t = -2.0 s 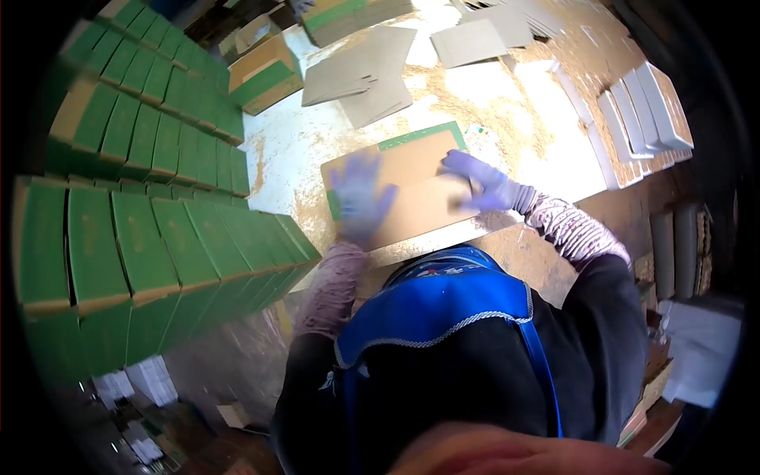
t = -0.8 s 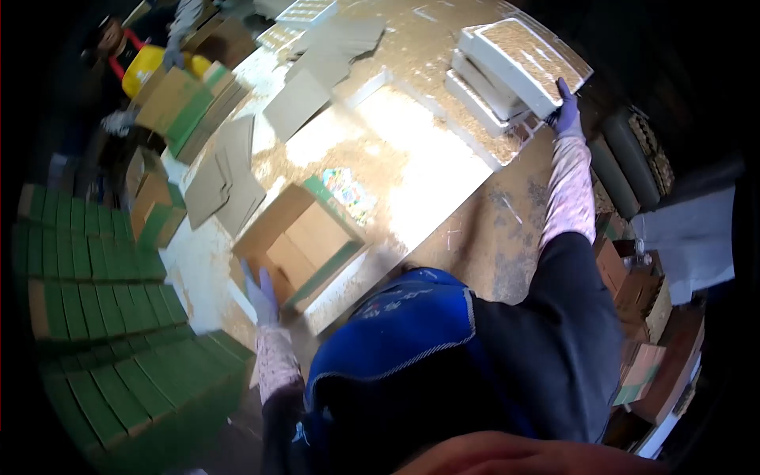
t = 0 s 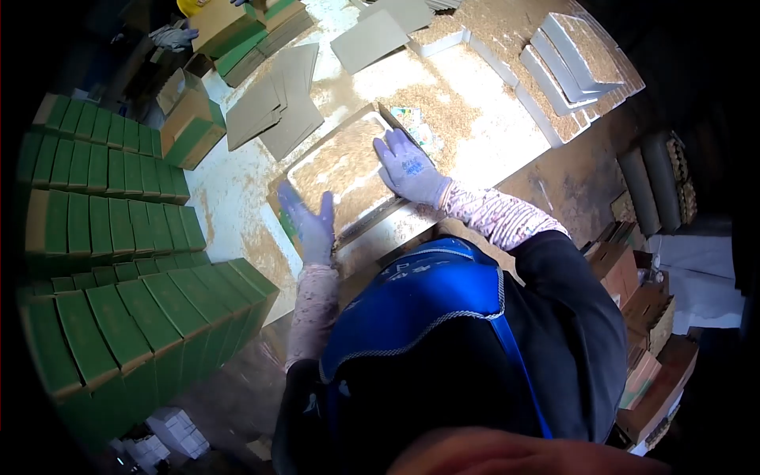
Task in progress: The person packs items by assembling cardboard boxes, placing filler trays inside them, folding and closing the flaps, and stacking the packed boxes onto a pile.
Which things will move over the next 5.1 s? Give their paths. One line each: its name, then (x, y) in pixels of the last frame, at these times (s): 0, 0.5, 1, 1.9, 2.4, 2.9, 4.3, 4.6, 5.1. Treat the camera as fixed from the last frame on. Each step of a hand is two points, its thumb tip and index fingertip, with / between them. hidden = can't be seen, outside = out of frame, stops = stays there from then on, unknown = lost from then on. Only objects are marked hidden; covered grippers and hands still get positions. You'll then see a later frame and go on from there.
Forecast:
green and brown cardboard box: (347, 180) (361, 165) (356, 173) (359, 170) (340, 187) hidden hidden hidden hidden
white foam tray of sawdust: (342, 170) (365, 165) (363, 168) hidden hidden hidden hidden hidden hidden
small colorful packet: hidden (415, 129) (375, 142) hidden hidden hidden hidden hidden hidden
gray cardboard sheet: (369, 40) (369, 40) (368, 40) (365, 170) (341, 190) hidden hidden hidden hidden
tall stack of green boxes: (148, 315) (148, 315) (148, 315) (148, 315) (148, 315) (124, 334) (169, 322) (160, 308) (166, 309)
left hand: (325, 194)/(295, 178) (370, 179)/(352, 156) (323, 191)/(304, 187) (349, 190)/(328, 174) (317, 216)/(310, 206) unknown
right hand: (383, 167)/(378, 139) (425, 126)/(425, 121) (381, 48)/(378, 49) (380, 95)/(374, 93) (368, 159)/(361, 125) unknown

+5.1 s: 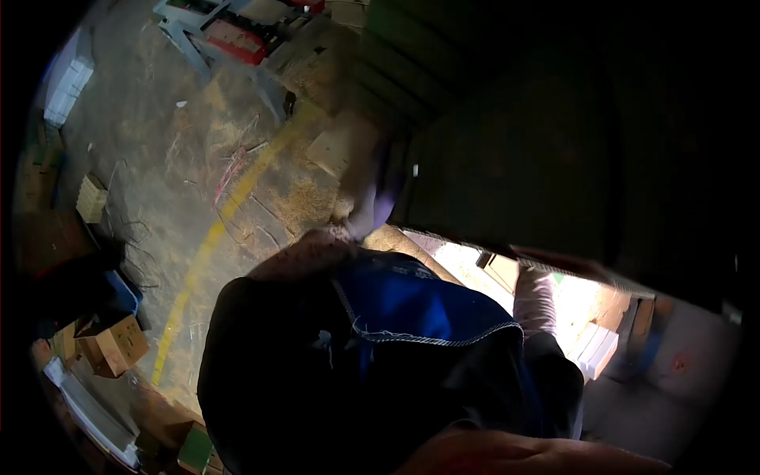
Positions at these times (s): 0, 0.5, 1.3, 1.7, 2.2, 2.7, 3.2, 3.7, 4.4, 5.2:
tall stack of green boxes: (534, 178) (529, 189) (470, 144) (425, 131) (379, 58) (663, 322) (675, 356) (640, 346) stops
pile of flattened boxes: (528, 264) (528, 264) (528, 264) (528, 264) (528, 264) (528, 264) (528, 264) (529, 268) (541, 292) (564, 295)
green and brown cardboard box: (526, 260) (526, 260) (526, 260) (526, 260) (526, 260) (526, 260) (526, 260) (525, 263) (539, 290) (562, 295)
left hand: (404, 185)/(394, 148) (385, 168)/(381, 153) (356, 188)/(341, 155) (307, 131)/(293, 114) (290, 129)/(270, 106) unknown
right hand: (554, 186)/(548, 175) (478, 192)/(478, 189) (449, 240)/(452, 241) (427, 206)/(431, 206) (424, 176)/(409, 179) (481, 241)/(467, 244) (498, 259)/(486, 261) (541, 307)/(547, 311) (551, 329)/(557, 329) (563, 313)/(569, 308)

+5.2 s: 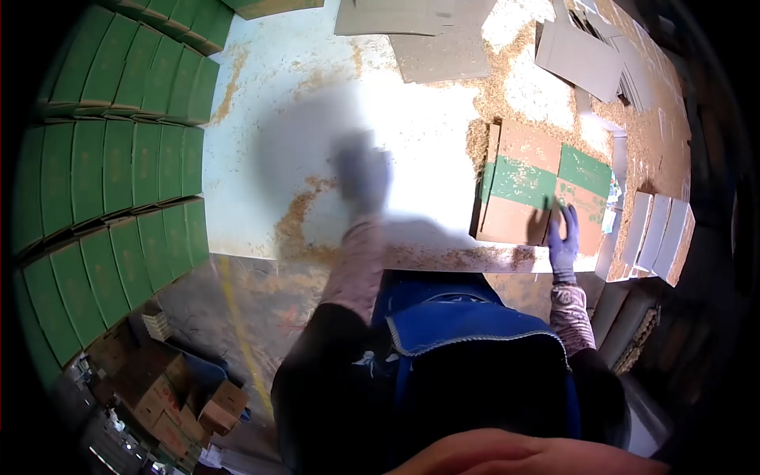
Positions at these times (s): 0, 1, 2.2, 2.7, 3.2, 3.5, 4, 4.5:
green and brown cardboard box: (549, 188) (601, 230) (582, 204) (594, 220) (604, 227) (599, 232) (599, 224) (608, 224)
white foam tray of sawdust: (674, 241) (674, 241) (674, 241) (677, 248) (661, 255) (652, 253) (596, 218) (577, 211)
left hand: (378, 157)/(355, 144) (583, 252)/(564, 235) (581, 235)/(572, 211) (577, 233)/(578, 200) (594, 225)/(589, 187) (594, 218)/(584, 182) (590, 249)/(601, 207) (594, 278)/(595, 256)
right hand: (554, 224)/(566, 209) (656, 236)/(653, 231) (607, 198)/(602, 190) (664, 276)/(667, 275) (665, 295)/(662, 286) (677, 294)/(677, 268) (639, 232)/(643, 218) (623, 192)/(620, 183)

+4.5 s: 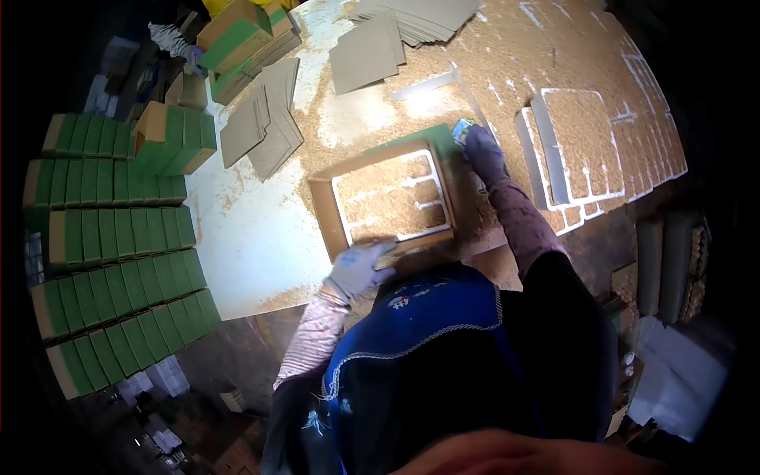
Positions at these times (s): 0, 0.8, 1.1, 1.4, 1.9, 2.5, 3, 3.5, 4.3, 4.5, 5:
green and brown cardboard box: (386, 202) (377, 202) (382, 205) (383, 204) (281, 246) (259, 249) stops
small colorful packet: (463, 131) (363, 189) hidden hidden hidden hidden hidden hidden hidden hidden hidden
gray cardboard sheet: (365, 55) (344, 63) (389, 203) (241, 264) stops
green and brown cardboard box: hidden hidden hidden hidden (347, 205) (369, 205) (374, 245) (383, 243) (401, 213) (396, 213) (383, 220)
white foam tray of sawdust: (579, 145) (579, 145) (579, 145) (579, 145) (579, 145) (579, 145) (579, 145) (579, 145) (581, 136) (566, 125) (378, 208)
left hand: (397, 263)/(398, 238) (356, 231)/(335, 202) (379, 234)/(373, 196) (315, 218)/(304, 205) (262, 258)/(261, 250) (336, 259)/(316, 252) (298, 271)/(296, 272) (338, 227)/(318, 208) (340, 222)/(333, 198) (344, 219)/(334, 197) (334, 220)/(346, 201)
right hand: (467, 137)/(465, 130) (369, 72)/(358, 63) (399, 157)/(375, 153) (428, 164)/(435, 157) (282, 229)/(301, 200) (457, 217)/(474, 195) (438, 178)/(448, 140) (454, 279)/(421, 253) (601, 166)/(612, 177) (599, 152)/(613, 150) (422, 191)/(438, 155)

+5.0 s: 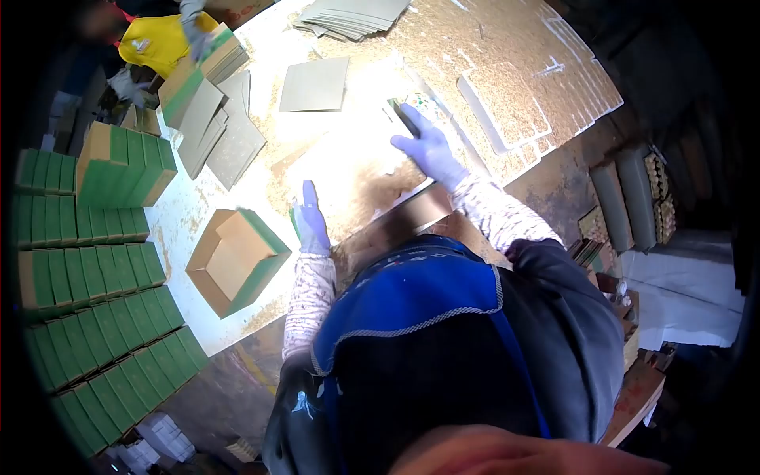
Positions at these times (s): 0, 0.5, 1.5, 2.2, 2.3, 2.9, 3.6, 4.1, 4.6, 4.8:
green and brown cardboard box: (362, 178) (365, 166) (365, 166) (353, 185) (327, 192) (211, 266) stops
gray cardboard sheet: (313, 84) (313, 84) (355, 146) (347, 184) (320, 193) (204, 280) (207, 269) stops
green and brown cardboard box: hidden hidden hidden hidden hidden (299, 205) (358, 186) (349, 179) (348, 182) (352, 161)
left hand: (317, 184)/(323, 171) (382, 195)/(366, 160) (363, 166)/(362, 164) (331, 206)/(322, 197) (303, 226)/(289, 215) (248, 299)/(233, 295) (283, 234)/(277, 230) (373, 223)/(362, 189) (276, 208)/(294, 196) (296, 189)/(289, 181)
right hand: (396, 139)/(402, 109) (418, 113)/(417, 110) (412, 99)/(408, 89) (373, 153)/(370, 126) (350, 154)/(345, 128) (225, 240)/(235, 219) (443, 126)/(447, 124) (356, 141)/(350, 111) (393, 141)/(375, 120) (387, 133)/(394, 127)

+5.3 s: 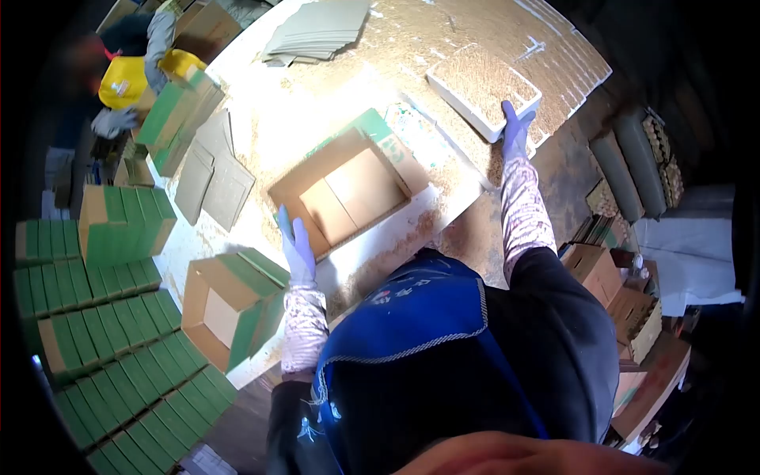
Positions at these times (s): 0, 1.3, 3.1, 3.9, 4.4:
green and brown cardboard box: (340, 194) (323, 191) (330, 191) (211, 310) (213, 311)
white foam tray of sawdust: (483, 90) (325, 187) hidden hidden hidden
green and brown cardboard box: hidden hidden hidden (254, 264) (310, 209)
left hand: (298, 222)/(283, 208) (313, 192)/(305, 178) (282, 228)/(273, 224) (253, 347)/(231, 346) (307, 252)/(285, 252)
right hand: (506, 105)/(529, 112) (400, 122)/(400, 123) (362, 148)/(367, 139) (207, 301)/(211, 270) (392, 190)/(403, 174)

